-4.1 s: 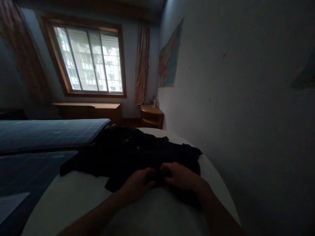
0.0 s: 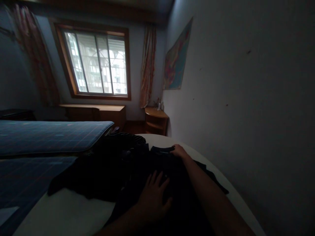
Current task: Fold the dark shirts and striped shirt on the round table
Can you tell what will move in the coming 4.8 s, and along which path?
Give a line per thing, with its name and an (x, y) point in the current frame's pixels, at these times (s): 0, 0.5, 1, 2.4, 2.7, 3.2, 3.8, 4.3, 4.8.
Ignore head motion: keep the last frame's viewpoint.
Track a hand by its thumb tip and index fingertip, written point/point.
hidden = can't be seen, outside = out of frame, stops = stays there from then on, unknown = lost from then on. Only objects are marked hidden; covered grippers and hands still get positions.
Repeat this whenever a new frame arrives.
dark navy polo shirt: (172, 193) (171, 191) (174, 203) (175, 205) (175, 205) (176, 205) (175, 203) stops
right hand: (171, 152)/(172, 148) (173, 150)/(174, 143) (191, 167)/(193, 163) (188, 163)/(189, 165) (180, 175)/(184, 164) (185, 175)/(180, 173) (180, 169)/(183, 161) (191, 166)/(193, 160) (202, 174)/(206, 175)

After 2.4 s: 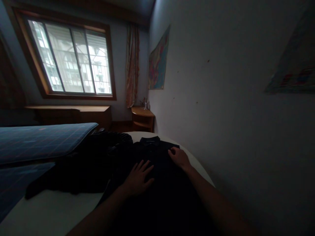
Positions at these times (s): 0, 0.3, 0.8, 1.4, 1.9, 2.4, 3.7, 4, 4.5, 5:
dark navy polo shirt: (157, 186) (158, 186) (158, 186) (158, 185) (158, 184) (157, 184) (154, 187) (153, 188) (152, 189) (142, 171)
left hand: (155, 179)/(154, 166) (154, 179)/(154, 166) (155, 180)/(154, 166) (155, 181)/(154, 166) (155, 181)/(154, 167) (155, 181)/(154, 166) (154, 181)/(154, 166) (154, 181)/(154, 166) (155, 183)/(165, 176) (162, 190)/(166, 190)
right hand: (169, 152)/(170, 154) (162, 163)/(166, 154) (166, 161)/(162, 161) (162, 158)/(165, 151) (171, 154)/(174, 150) (180, 159)/(183, 161) (164, 174)/(163, 163) (164, 171)/(166, 170) (162, 160)/(160, 161) (157, 150)/(153, 151)

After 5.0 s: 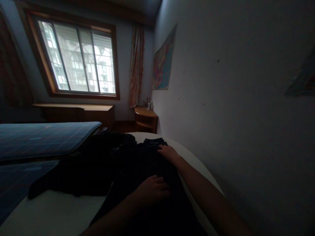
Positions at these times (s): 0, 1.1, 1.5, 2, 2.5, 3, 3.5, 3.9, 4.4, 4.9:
dark navy polo shirt: (146, 174) (146, 178) (147, 185) (145, 187) (145, 187) (146, 186) (145, 182) (151, 186) (146, 171) (146, 179)
left hand: (168, 197)/(171, 197) (174, 226)/(177, 216) outside outside unknown
right hand: (161, 153)/(157, 153) (164, 156)/(163, 148) (166, 159)/(165, 155) (165, 159)/(159, 156) (165, 161)/(161, 161) (163, 158)/(160, 153) (158, 157)/(159, 152) (170, 152)/(169, 147) (168, 157)/(171, 157) (170, 157)/(172, 156)

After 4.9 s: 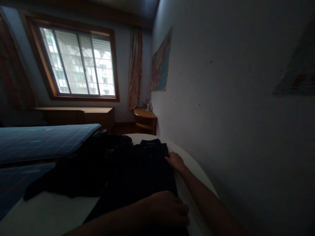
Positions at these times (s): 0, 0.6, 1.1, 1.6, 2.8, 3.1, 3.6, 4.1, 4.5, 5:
dark navy polo shirt: (141, 180) (156, 176) (158, 183) (153, 184) (154, 182) (153, 181) (151, 180) (150, 179) (150, 179) (152, 181)
left hand: (182, 222)/(182, 220) (202, 208)/(201, 207) (144, 159)/(145, 158) (128, 154)/(131, 151) (138, 170)/(142, 168) (133, 161)/(137, 159) (132, 162)/(133, 157) (129, 160)/(132, 159) (128, 163)/(134, 161) (128, 163)/(132, 162)
right hand: (166, 158)/(168, 157) (179, 155)/(181, 155) (168, 154)/(169, 150) (140, 159)/(140, 153) (148, 151)/(146, 148) (143, 150)/(143, 148) (136, 145)/(139, 147) (137, 141)/(139, 142) (136, 144)/(135, 141) (132, 149)/(132, 149)

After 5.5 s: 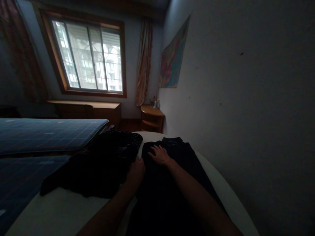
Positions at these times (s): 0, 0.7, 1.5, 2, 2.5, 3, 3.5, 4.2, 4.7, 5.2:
dark navy polo shirt: (166, 185) (167, 185) (167, 191) (171, 186) (179, 185) (178, 185) (172, 185) (172, 184) (169, 184) (166, 181)
left hand: (141, 164)/(142, 165) (144, 164)/(143, 160) (145, 176)/(150, 167) (150, 183)/(157, 171) (161, 206)/(173, 192) (163, 208)/(175, 196) (151, 171)/(148, 159) (139, 177)/(145, 166) (143, 172)/(143, 170) (147, 171)/(146, 169)
right hand: (148, 153)/(151, 147) (150, 154)/(149, 153) (146, 155)/(147, 152) (155, 145)/(153, 147) (165, 148)/(163, 143) (162, 147)/(166, 141) (154, 148)/(152, 147) (161, 153)/(161, 150) (151, 148)/(154, 148) (150, 141)/(151, 143)

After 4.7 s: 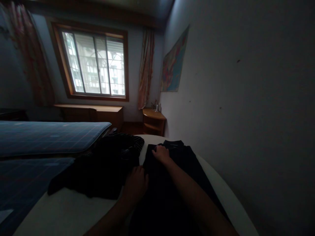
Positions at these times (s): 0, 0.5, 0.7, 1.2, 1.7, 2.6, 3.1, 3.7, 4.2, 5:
dark navy polo shirt: (170, 187) (166, 184) (166, 184) (166, 184) (165, 184) (168, 189) (168, 188) (173, 185) (179, 185) (180, 186)
left hand: (144, 175)/(144, 172) (148, 174)/(147, 172) (147, 173)/(144, 172) (136, 171)/(141, 170) (136, 170)/(139, 169) (138, 170)/(138, 169) (143, 168)/(144, 165) (153, 176)/(159, 175) (157, 195)/(164, 188) (165, 196)/(171, 196)
right hand: (153, 151)/(155, 151) (151, 144)/(152, 146) (151, 145)/(152, 144) (151, 147)/(148, 146) (150, 146)/(148, 145) (145, 161)/(145, 155) (148, 153)/(149, 151) (155, 151)/(156, 151) (165, 154)/(165, 156) (167, 151)/(167, 150)

